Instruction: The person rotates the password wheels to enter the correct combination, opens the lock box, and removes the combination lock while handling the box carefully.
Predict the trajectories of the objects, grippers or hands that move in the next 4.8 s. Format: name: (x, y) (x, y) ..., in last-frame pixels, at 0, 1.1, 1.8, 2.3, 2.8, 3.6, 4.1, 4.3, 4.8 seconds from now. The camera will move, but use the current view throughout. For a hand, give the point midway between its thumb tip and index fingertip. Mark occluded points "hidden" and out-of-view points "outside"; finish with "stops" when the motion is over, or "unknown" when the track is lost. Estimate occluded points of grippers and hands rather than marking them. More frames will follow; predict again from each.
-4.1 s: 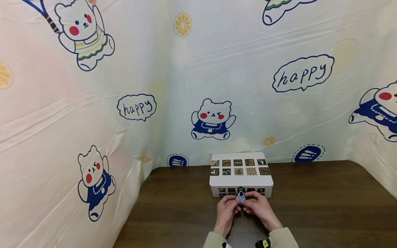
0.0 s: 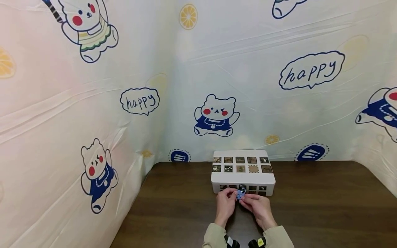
small blue combination padlock: (241, 194) (242, 200) (249, 200) (261, 205) (271, 208) (285, 218) (290, 219) stops
left hand: (232, 192) (234, 197) (242, 200) (254, 208) (264, 211) (279, 223) (284, 224) stops
right hand: (238, 198) (239, 202) (247, 198) (257, 205) (267, 210) (281, 220) (285, 221) stops

